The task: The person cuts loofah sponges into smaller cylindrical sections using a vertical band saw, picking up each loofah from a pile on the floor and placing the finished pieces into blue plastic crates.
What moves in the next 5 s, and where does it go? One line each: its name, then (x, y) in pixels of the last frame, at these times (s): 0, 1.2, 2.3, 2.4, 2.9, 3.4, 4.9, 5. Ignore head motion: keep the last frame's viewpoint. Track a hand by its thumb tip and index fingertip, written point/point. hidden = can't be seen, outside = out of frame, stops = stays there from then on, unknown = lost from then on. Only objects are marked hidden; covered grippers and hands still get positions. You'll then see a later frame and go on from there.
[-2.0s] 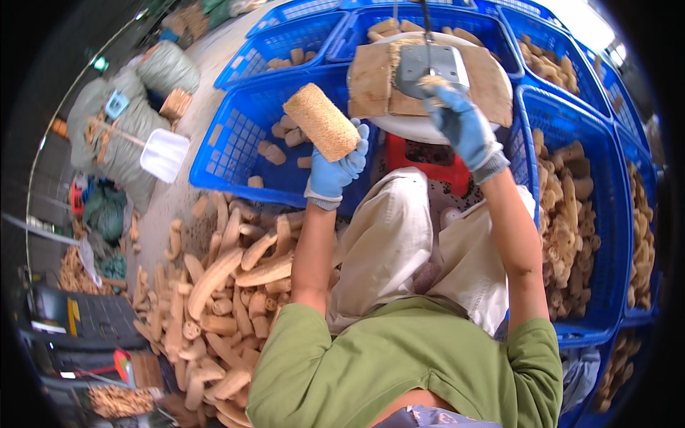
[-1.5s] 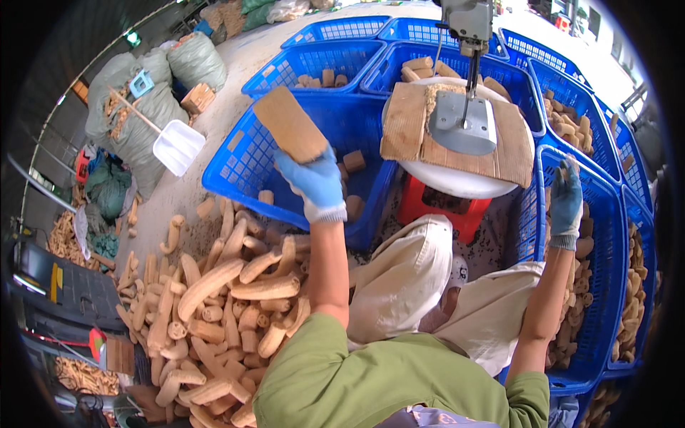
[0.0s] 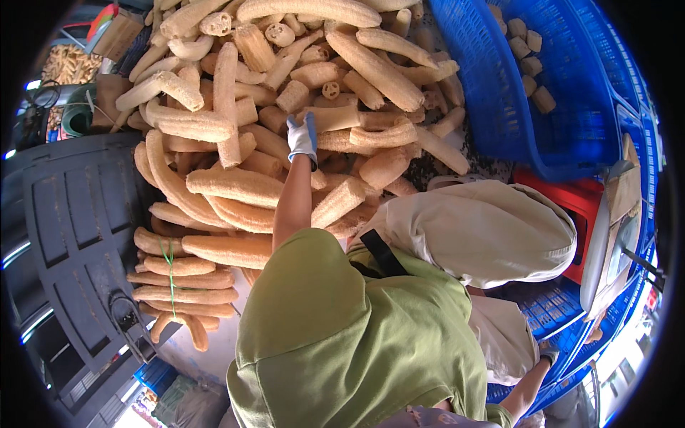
medium straight loofah: (327, 118) (598, 177) (608, 276) (610, 273) (613, 261) (614, 258) (616, 263) (612, 267)
left hand: (308, 113)/(290, 115) (572, 148)/(567, 160) (613, 256)/(621, 238) (615, 250)/(620, 229) (609, 250)/(614, 242) (614, 243)/(614, 239) (614, 266)/(620, 247) (620, 272)/(622, 250)
right hand: (540, 342)/(544, 336) (590, 328)/(596, 326) (602, 312)/(609, 297) (600, 309)/(614, 306) (601, 275)/(620, 270) (605, 273)/(622, 269) (606, 272)/(621, 273) (598, 275)/(615, 276)

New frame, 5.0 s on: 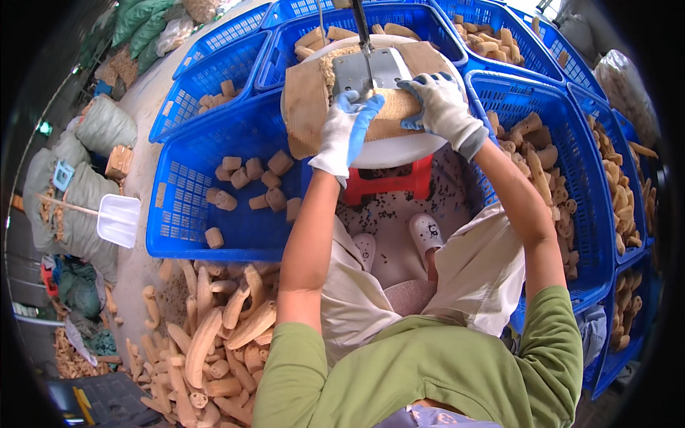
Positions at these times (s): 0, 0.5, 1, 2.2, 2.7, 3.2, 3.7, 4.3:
medium straight loofah: (390, 104) (357, 108) (341, 104) (336, 90) (335, 87) (332, 83) (344, 105) (417, 123)
left hand: (382, 100)/(365, 94) (331, 120)/(319, 101) (314, 112)/(304, 96) (317, 92)/(304, 83) (311, 85)/(302, 81) (306, 77)/(305, 79) (308, 104)/(308, 97) (370, 139)/(406, 148)
right hand: (408, 120)/(404, 85) (399, 115)/(400, 88) (383, 102)/(386, 90) (377, 89)/(378, 86) (373, 81)/(374, 79) (369, 73)/(372, 73) (377, 77)/(382, 85) (539, 164)/(543, 162)

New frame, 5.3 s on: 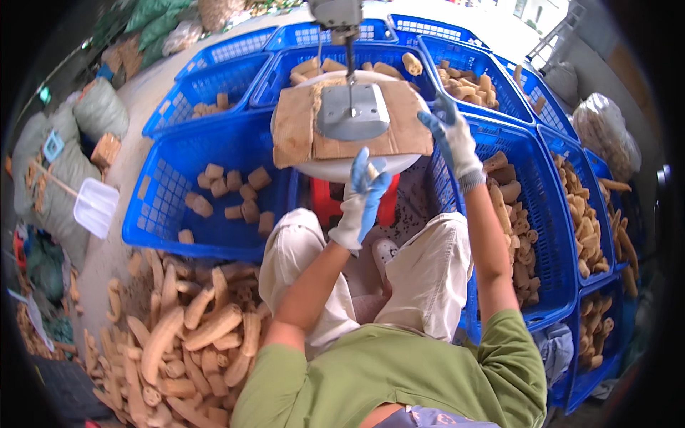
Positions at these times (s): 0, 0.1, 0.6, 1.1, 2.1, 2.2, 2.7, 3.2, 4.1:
thin loofah end slice: (371, 171) (377, 177) (509, 198) hidden hidden hidden hidden hidden hidden
long tapered loofah: (213, 327) (213, 327) (213, 327) (212, 330) (385, 167) (413, 138) (413, 116) (413, 108) (417, 129)
left hand: (388, 178)/(371, 150) (398, 183)/(374, 150) (393, 237)/(346, 198) (221, 311)/(233, 337) (346, 175)/(354, 159) (341, 141)/(343, 129) (351, 123)/(350, 120) (347, 119)/(347, 113) (366, 128)/(357, 123)
right hand: (420, 116)/(440, 93) (415, 142)/(418, 130) (508, 203)/(509, 192) (502, 241)/(501, 236) (383, 198)/(357, 149) (393, 164)/(380, 116) (384, 134)/(375, 99) (385, 125)/(376, 96) (390, 147)/(383, 118)

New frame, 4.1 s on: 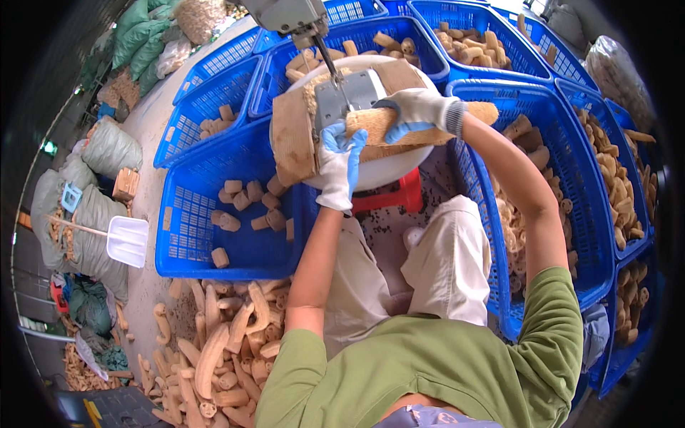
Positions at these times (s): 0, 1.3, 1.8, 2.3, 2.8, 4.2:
long tapered loofah: (417, 122) (461, 186) (373, 130) (353, 127) (343, 130) (326, 99)
left hand: (363, 129)/(353, 124) (406, 189)/(401, 147) (322, 133)/(306, 108) (312, 134)/(295, 112) (306, 138)/(285, 117) (290, 99)/(295, 105)
right hand: (394, 143)/(381, 109) (476, 181)/(463, 128) (395, 125)/(384, 83) (384, 125)/(367, 89) (377, 123)/(361, 88) (363, 100)/(360, 71)

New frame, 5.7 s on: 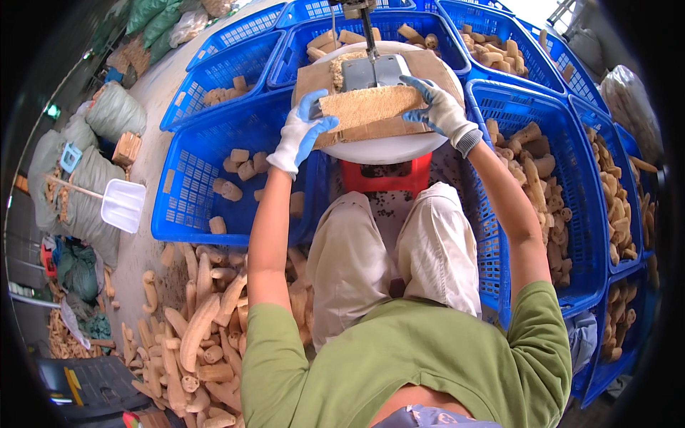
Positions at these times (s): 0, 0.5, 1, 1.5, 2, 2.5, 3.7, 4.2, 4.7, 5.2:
long tapered loofah: (370, 107) (352, 103) (338, 100) (338, 95) (334, 87) (393, 143) (415, 33) hidden hidden hidden
curved tapered loofah: hidden hidden hidden hidden hidden hidden hidden (298, 308) (300, 307) (300, 249)
left hand: (340, 120)/(329, 93) (322, 116)/(311, 91) (317, 103)/(301, 89) (312, 92)/(302, 89) (303, 80)/(303, 83) (350, 143)/(347, 123) (294, 253)/(296, 241) (319, 308)/(302, 307) (309, 326)/(290, 318) (317, 293)/(325, 260)
right hand: (405, 115)/(402, 79) (396, 105)/(396, 84) (386, 102)/(389, 91) (382, 91)/(385, 87) (382, 77)/(383, 78) (455, 123)/(448, 122) (447, 73)/(456, 58) (475, 137)/(475, 127) (460, 152)/(460, 140) (348, 238)/(342, 205)

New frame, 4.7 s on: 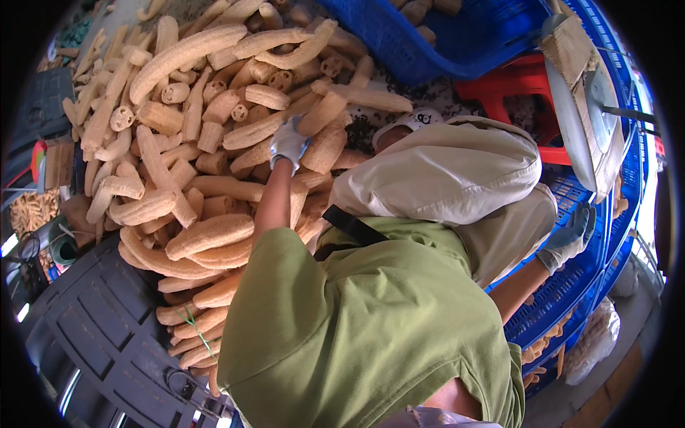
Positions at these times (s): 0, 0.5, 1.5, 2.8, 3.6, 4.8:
curved tapered loofah: (321, 114) (473, 96) (602, 151) (611, 125) (619, 240) (600, 215)
round loofah end slice: hidden hidden hidden (599, 91) (593, 210) hidden
left hand: (309, 140)/(297, 114) (438, 149)/(459, 125) (589, 125)/(587, 115) (589, 96)/(594, 88) (592, 201)/(587, 201) (584, 187)/(609, 173)
right hand: (586, 212)/(591, 206) (549, 171)/(550, 134) (594, 156)/(610, 140) (609, 137)/(619, 126) (628, 239)/(623, 223) (593, 242)/(605, 234)

